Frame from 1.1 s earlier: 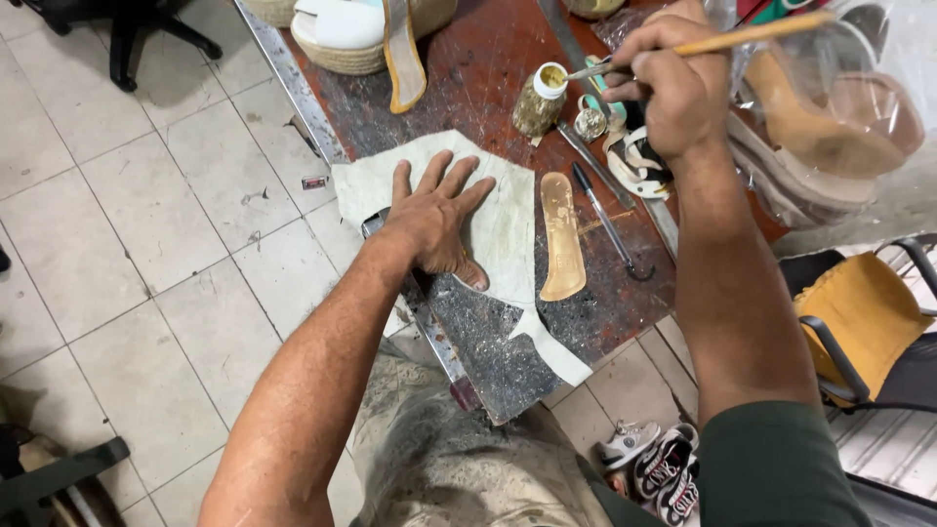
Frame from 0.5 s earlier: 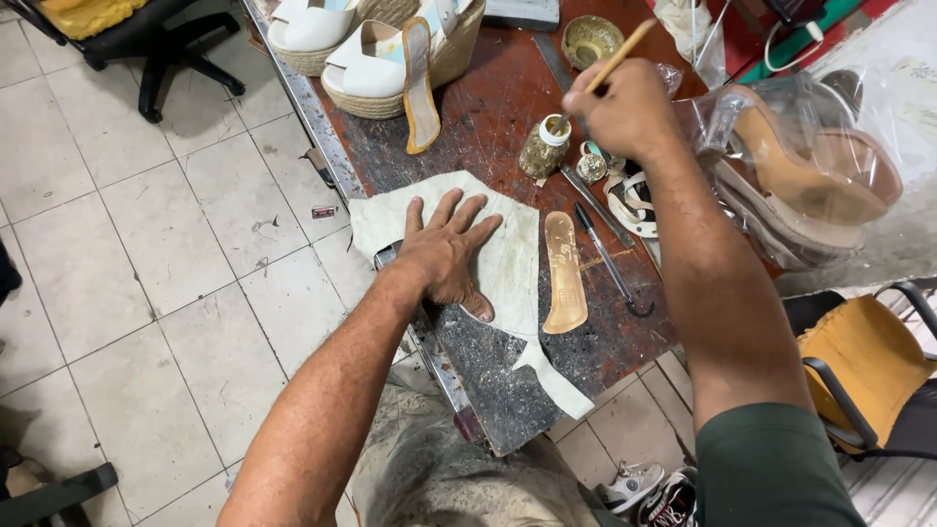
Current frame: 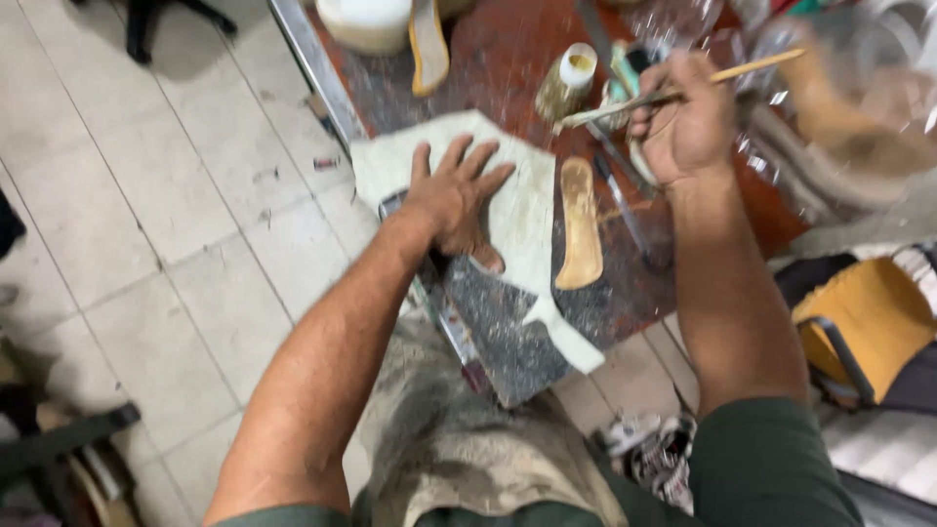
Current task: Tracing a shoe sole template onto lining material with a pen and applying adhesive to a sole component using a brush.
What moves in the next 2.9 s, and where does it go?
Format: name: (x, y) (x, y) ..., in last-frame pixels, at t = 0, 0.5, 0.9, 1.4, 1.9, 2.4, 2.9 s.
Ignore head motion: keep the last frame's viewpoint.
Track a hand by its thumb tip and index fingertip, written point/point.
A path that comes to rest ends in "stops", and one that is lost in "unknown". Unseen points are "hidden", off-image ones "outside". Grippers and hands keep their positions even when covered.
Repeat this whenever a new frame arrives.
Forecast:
wooden-handled glue brush: (681, 89) (639, 207) (596, 224) (590, 183) (591, 170) (636, 196) (616, 279)
right hand: (668, 62)/(661, 85) (575, 246)/(583, 242) (558, 247)/(568, 237) (532, 233)/(542, 229) (532, 210)/(541, 208) (571, 230)/(584, 234) (567, 269)/(572, 279)

